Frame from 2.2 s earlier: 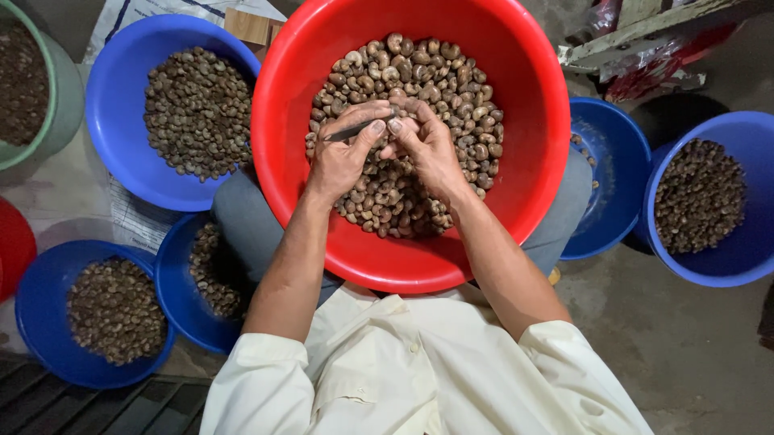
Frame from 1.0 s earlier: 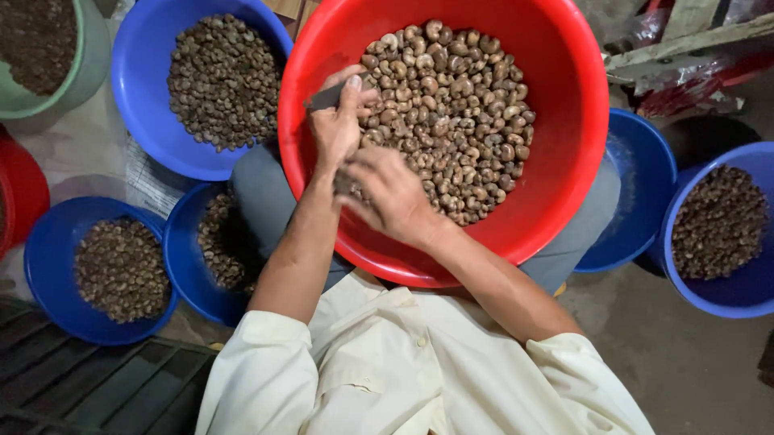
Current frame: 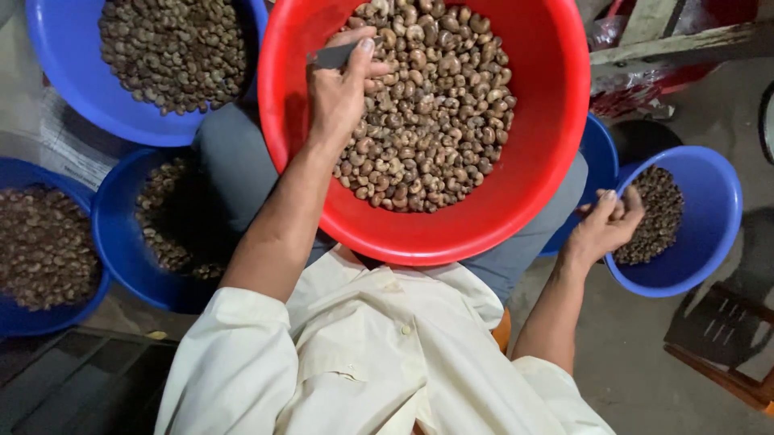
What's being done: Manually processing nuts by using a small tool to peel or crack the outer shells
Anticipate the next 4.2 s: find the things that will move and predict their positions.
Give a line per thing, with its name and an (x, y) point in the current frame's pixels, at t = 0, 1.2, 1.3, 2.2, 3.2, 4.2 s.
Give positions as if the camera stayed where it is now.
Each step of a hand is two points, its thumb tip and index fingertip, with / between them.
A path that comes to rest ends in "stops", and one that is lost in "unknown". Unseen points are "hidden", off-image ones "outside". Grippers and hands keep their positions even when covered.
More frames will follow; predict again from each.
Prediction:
small dark knife: (339, 54) (370, 81) (374, 85) (367, 80) (352, 78) (350, 73)
brown cashew nut: hidden (411, 86) (413, 88) (404, 83) (397, 77) (439, 59)
left hand: (367, 50)/(369, 31) (397, 83)/(406, 70) (399, 88)/(409, 77) (405, 77)/(410, 72) (388, 81)/(396, 70) (380, 69)/(381, 57)
right hand: (614, 195)/(627, 187) (407, 96)/(415, 75) (407, 96)/(415, 73) (408, 91)/(416, 69) (398, 88)/(395, 77) (442, 78)/(433, 60)

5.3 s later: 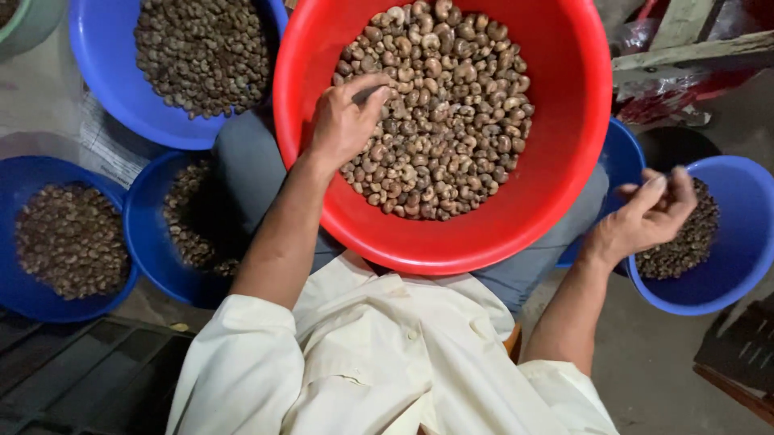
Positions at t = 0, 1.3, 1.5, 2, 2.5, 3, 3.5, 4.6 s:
left hand: (380, 93)/(385, 79) (397, 91)/(404, 84) (398, 93)/(405, 87) (403, 100)/(410, 92) (394, 92)/(399, 85) (396, 93)/(400, 86) (393, 91)/(398, 85) (401, 87)/(409, 78)
right hand: (653, 178)/(673, 166) (400, 105)/(409, 75) (404, 102)/(413, 69) (404, 107)/(410, 75) (391, 107)/(408, 68) (392, 108)/(401, 76) (394, 108)/(398, 82) (413, 95)/(410, 66)

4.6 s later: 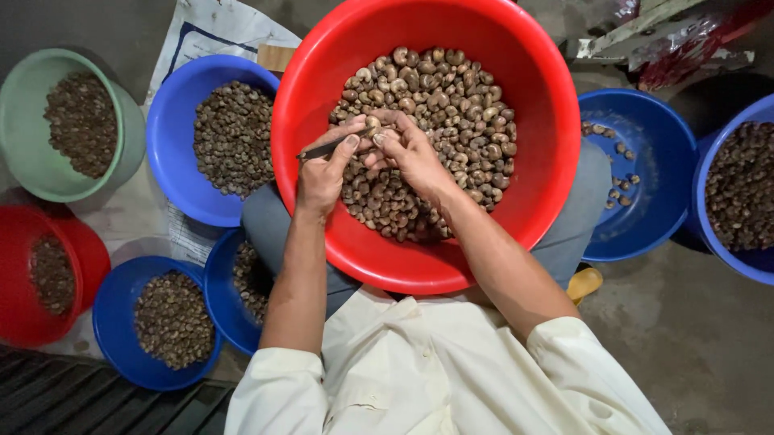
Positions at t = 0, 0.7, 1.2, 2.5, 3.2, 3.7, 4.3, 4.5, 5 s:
small dark knife: (327, 147) (325, 146) (355, 154) (341, 153) (335, 154) stops
brown cashew nut: (373, 126) (388, 117) (649, 138) hidden hidden hidden hidden hidden hidden
brown cashew nut: hidden hidden hidden (393, 140) (387, 139) (382, 139) (379, 144) (375, 145) (381, 142)
left hand: (357, 137)/(364, 127) (348, 136)/(354, 124) (363, 152)/(366, 137) (362, 146)/(368, 135) stops
right hand: (380, 137)/(374, 113) (391, 126)/(392, 101) (639, 143)/(663, 129) (393, 147)/(394, 128) (384, 148)/(385, 123) (386, 146)/(381, 123) (383, 154)/(382, 134) (385, 150)/(379, 136) (389, 148)/(380, 131)

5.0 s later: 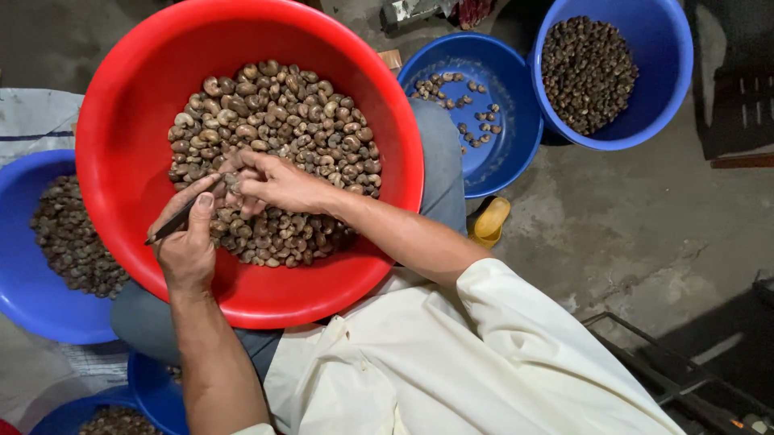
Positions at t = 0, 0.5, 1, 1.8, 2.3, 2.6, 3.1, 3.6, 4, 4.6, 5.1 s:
small dark knife: (179, 217) (204, 211) (226, 200) (228, 199) (205, 207) (204, 214) (192, 220) (202, 216) (205, 216) (205, 217) (204, 210)
brown cashew nut: hidden hidden hidden hidden (269, 193) (257, 179) (251, 180) (247, 177) (250, 178) (253, 185) (256, 164)
left hand: (206, 193)/(207, 181) (219, 202)/(218, 187) (232, 197)/(231, 182) (231, 192)/(233, 180) (221, 197)/(223, 184) (224, 199)/(230, 186) (217, 197)/(221, 184) (224, 198)/(230, 186) (229, 200)/(234, 188) (230, 199)/(236, 189) (226, 196)/(223, 181)
right hand: (241, 183)/(226, 170) (400, 85)/(409, 60) (473, 107)/(479, 86) (297, 209)/(286, 193) (280, 201)/(276, 189) (259, 177)/(253, 166) (254, 182)/(246, 167) (251, 184)/(245, 167) (252, 185)/(247, 169) (247, 196)/(245, 172) (258, 172)/(255, 150)

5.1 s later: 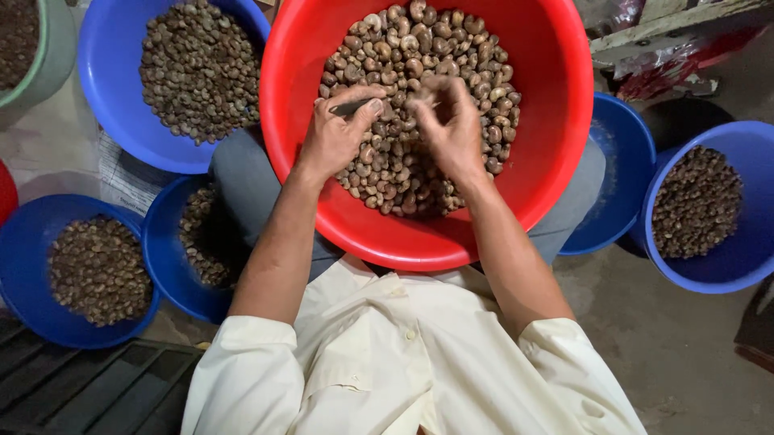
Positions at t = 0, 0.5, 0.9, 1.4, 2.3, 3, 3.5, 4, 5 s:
left hand: (377, 108)/(383, 94) (379, 110)/(388, 96) (376, 106)/(380, 88) (369, 100)/(373, 82) (370, 102)/(374, 91) (384, 105)/(390, 94) (386, 108)/(392, 99) stops
right hand: (415, 105)/(426, 84) (656, 127)/(675, 115) (629, 143)/(654, 125) (413, 154)/(405, 130) (405, 158)/(410, 149) (398, 112)/(395, 88) (396, 114)/(397, 90) (396, 118)/(399, 91) (405, 113)/(398, 92)

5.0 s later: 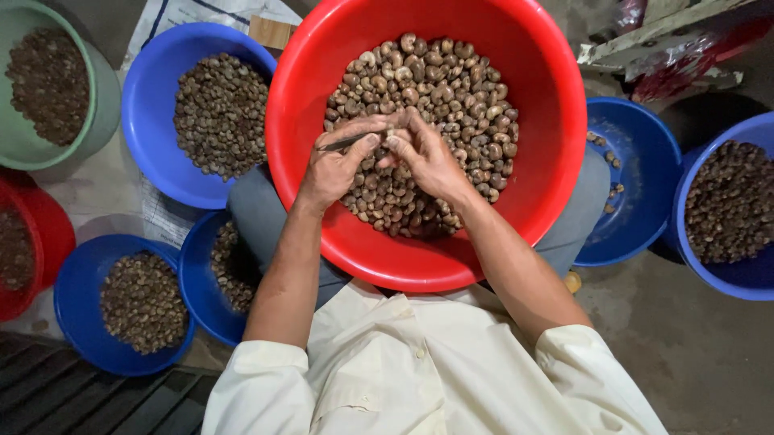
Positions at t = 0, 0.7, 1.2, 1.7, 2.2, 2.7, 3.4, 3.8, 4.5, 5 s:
small dark knife: (345, 143) (345, 142) (343, 133) (343, 146) (341, 134) (364, 133) (356, 137) (351, 140) (361, 135) (360, 136)
right hand: (395, 139)/(388, 120) (403, 138)/(393, 123) (633, 122)/(644, 109) (673, 177)/(681, 175) (545, 107)/(546, 90) (417, 144)/(419, 126) (411, 134)/(414, 114) (398, 136)/(399, 117) (404, 133)/(408, 111) (404, 137)/(407, 121)

